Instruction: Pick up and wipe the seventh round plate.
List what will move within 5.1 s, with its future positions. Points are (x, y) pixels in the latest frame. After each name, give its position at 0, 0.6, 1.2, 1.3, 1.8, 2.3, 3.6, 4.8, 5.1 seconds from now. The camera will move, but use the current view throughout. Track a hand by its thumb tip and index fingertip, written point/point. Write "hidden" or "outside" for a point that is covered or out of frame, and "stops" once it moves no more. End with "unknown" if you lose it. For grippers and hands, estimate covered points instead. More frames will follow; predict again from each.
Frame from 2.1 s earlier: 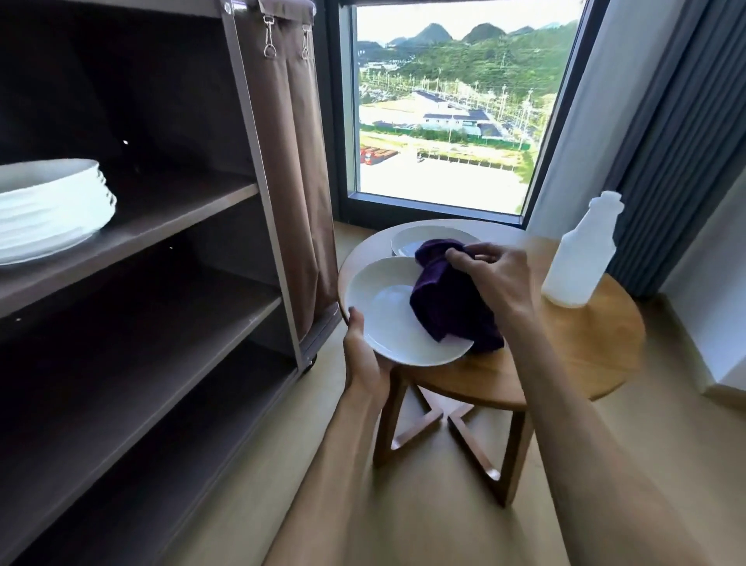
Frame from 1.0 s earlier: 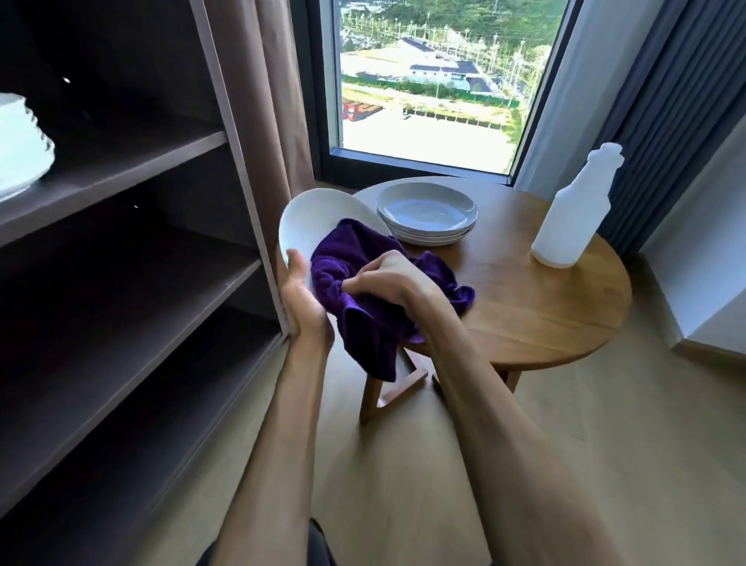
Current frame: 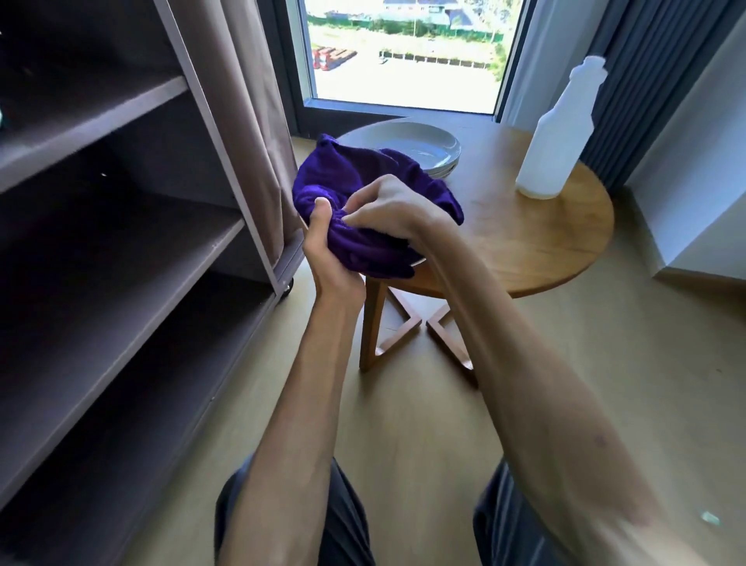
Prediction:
round white plate: (359, 219) (392, 223) (355, 217) (347, 195) (404, 225) (321, 210) (385, 171) (383, 155) (390, 207)
purple cloth: (367, 204) (428, 207) (367, 219) (380, 239) (425, 178) (478, 192) (453, 197) (466, 170) (473, 163)
left hand: (333, 201)/(350, 202) (345, 210)/(366, 204) (327, 174)/(344, 191) (324, 193)/(333, 192) (373, 216)/(376, 200) (295, 217)/(277, 202) (356, 198)/(343, 173) (370, 214)/(336, 189) (347, 215)/(353, 182)
right hand: (345, 219)/(341, 221) (430, 208)/(430, 195) (352, 230)/(341, 228) (370, 251)/(362, 248) (425, 151)/(424, 141) (506, 132)/(517, 113) (423, 193)/(440, 196) (431, 157)/(451, 168) (425, 164)/(442, 162)

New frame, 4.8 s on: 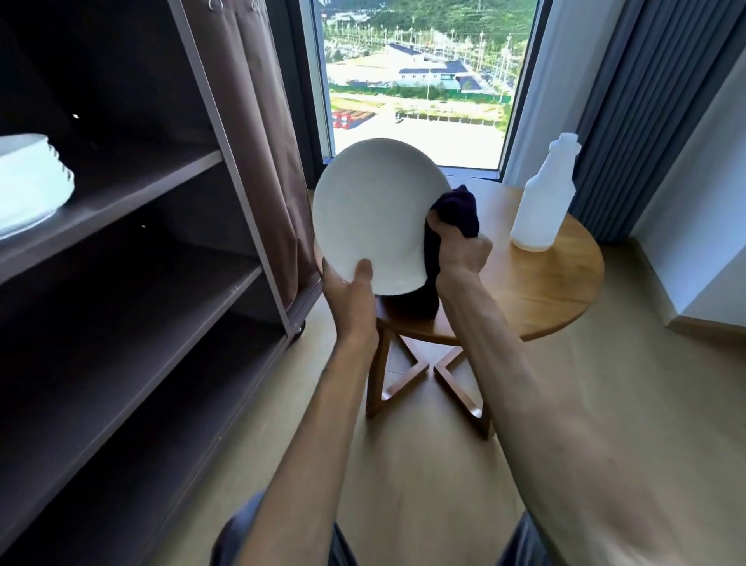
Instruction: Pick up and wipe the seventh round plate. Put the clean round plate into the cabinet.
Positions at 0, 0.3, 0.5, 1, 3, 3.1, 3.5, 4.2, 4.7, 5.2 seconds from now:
round white plate: (381, 217) (387, 261) (373, 249) (384, 275) (408, 220) (396, 213) (371, 218) (113, 142) outside outside
purple cloth: (445, 233) (449, 229) (435, 218) (429, 223) hidden (474, 274) (472, 278) stops
left hand: (369, 266)/(341, 245) (348, 267)/(354, 240) (340, 249)/(328, 213) (341, 257)/(356, 243) (376, 257)/(355, 245) (362, 255)/(337, 243) (334, 265)/(322, 245) (74, 187)/(30, 168) outside outside
right hand: (424, 218)/(441, 228) (417, 225)/(433, 222) (408, 218)/(424, 217) (399, 225)/(414, 213) unknown

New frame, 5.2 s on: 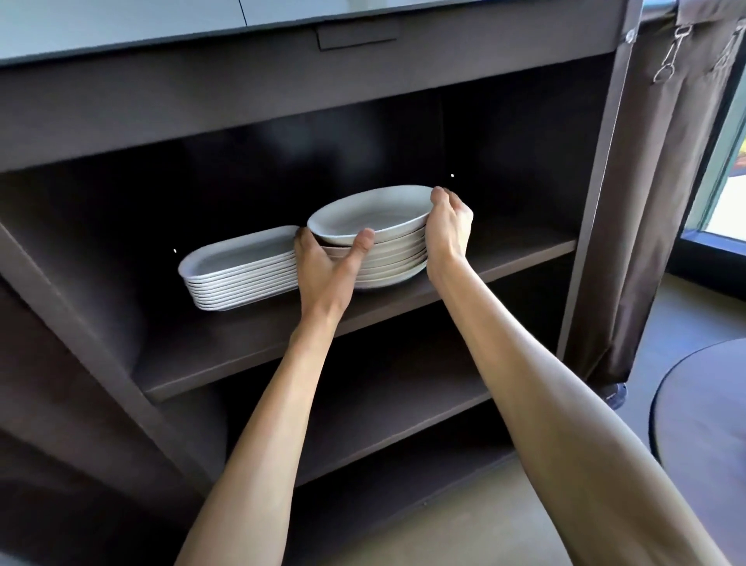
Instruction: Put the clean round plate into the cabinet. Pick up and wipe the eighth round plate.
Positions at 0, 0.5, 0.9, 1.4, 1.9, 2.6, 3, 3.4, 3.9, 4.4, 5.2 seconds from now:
round white plate: (375, 214) (369, 224) (363, 227) (362, 224) (363, 220) (367, 224) (434, 263) stops
left hand: (374, 222)/(332, 225) (369, 237)/(319, 221) (371, 238)/(344, 231) (390, 246)/(358, 237) (378, 250)/(357, 244) (373, 248)/(359, 243) (443, 280)/(432, 255) outside outside outside outside
right hand: (437, 196)/(423, 208) (433, 200)/(414, 215) (432, 206)/(415, 221) (410, 208)/(433, 202) (418, 212)/(436, 200) (420, 209)/(436, 201) (569, 262)/(549, 256) outside outside outside outside

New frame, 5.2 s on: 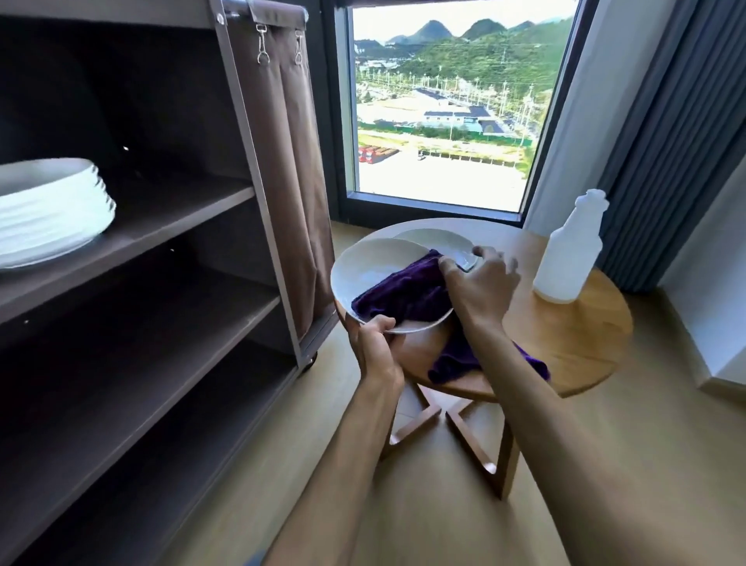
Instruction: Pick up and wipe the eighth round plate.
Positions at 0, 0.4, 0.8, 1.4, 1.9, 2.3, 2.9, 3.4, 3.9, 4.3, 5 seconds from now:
round white plate: (393, 285) (412, 288) (386, 282) (376, 294) (403, 307) (402, 300) (359, 287) (372, 296) (400, 305) (392, 293) (388, 293)
purple cloth: (434, 306) (440, 302) (406, 308) (412, 293) (370, 276) (370, 278) (381, 335) (424, 307) (399, 310) (440, 319) (417, 295)
left hand: (402, 321)/(371, 297) (406, 334)/(393, 304) (375, 316)/(351, 293) (356, 323)/(363, 292) (343, 287)/(366, 275) (330, 285)/(357, 273) (320, 285)/(338, 279) (334, 289)/(337, 273) (369, 278)/(375, 280) (367, 284)/(359, 267) (359, 286)/(346, 268)
right hand: (437, 257)/(469, 246) (429, 287)/(448, 290) (400, 303)/(409, 310) (409, 277)/(423, 275) (356, 284)/(362, 283) (352, 288)/(364, 286) (356, 320)/(376, 319) (402, 282)/(416, 274) (360, 279)/(373, 284) (427, 297)/(442, 294) (400, 262)/(403, 257)

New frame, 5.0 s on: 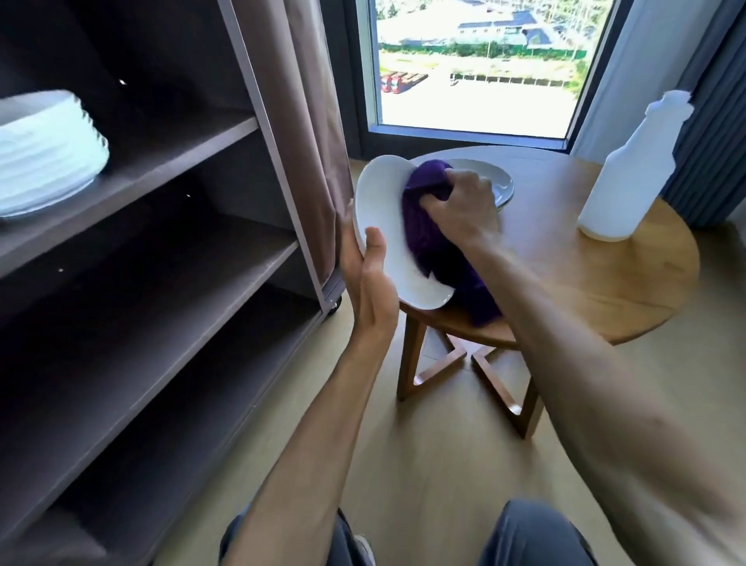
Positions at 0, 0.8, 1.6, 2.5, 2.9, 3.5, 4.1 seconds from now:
round white plate: (404, 232) (429, 257) (388, 224) (424, 185) (430, 210) (455, 236) (445, 223)
purple cloth: (441, 236) (430, 251) (462, 246) (484, 232) (512, 211) (535, 175) (530, 201)
left hand: (372, 226)/(358, 205) (392, 230)/(396, 220) (351, 243)/(358, 229) (409, 246)/(361, 212) (387, 252)/(389, 218) (436, 284)/(464, 277) (372, 221)/(409, 221)
right hand: (421, 197)/(425, 192) (412, 200)/(412, 200) (436, 222)/(463, 219) (460, 211)/(472, 217) (507, 186)/(493, 184) (554, 92)/(507, 141) (536, 146)/(522, 162)

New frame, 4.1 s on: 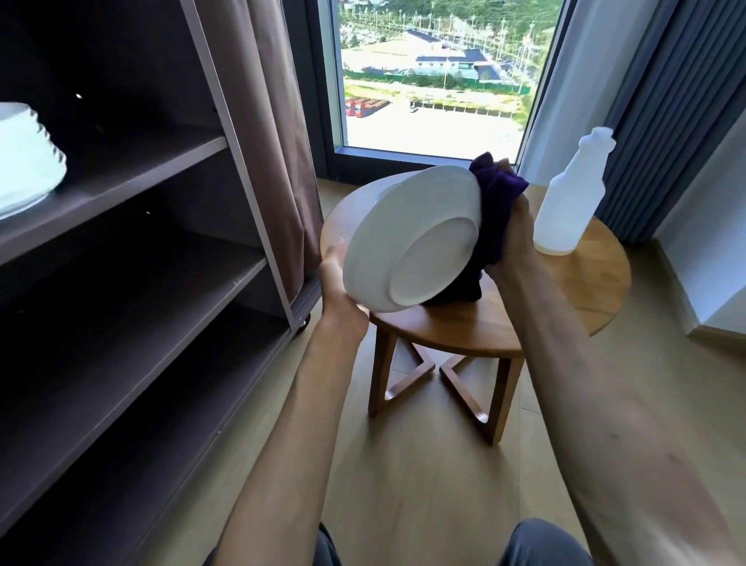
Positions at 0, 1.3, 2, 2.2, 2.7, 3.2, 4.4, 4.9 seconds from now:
round white plate: (413, 239) (365, 251) (326, 247) (311, 232) (361, 228) (369, 230) (382, 208) (366, 165)
purple cloth: (487, 219) (359, 180) (390, 243) (360, 222) (346, 173) (380, 190) (490, 236) (490, 236)
left hand: (344, 238)/(379, 237) (366, 259)/(362, 219) (324, 240)/(327, 216) (306, 199)/(326, 204) (326, 188)/(348, 184) (345, 229)/(361, 193) (422, 221)/(397, 202) (400, 222)/(392, 204)
right hand: (490, 171)/(479, 185) (342, 150)/(355, 178) (374, 207)/(374, 221) (369, 199)/(354, 207) (341, 157)/(333, 156) (365, 147)/(372, 172) (412, 146)/(420, 146) (405, 161)/(404, 128)

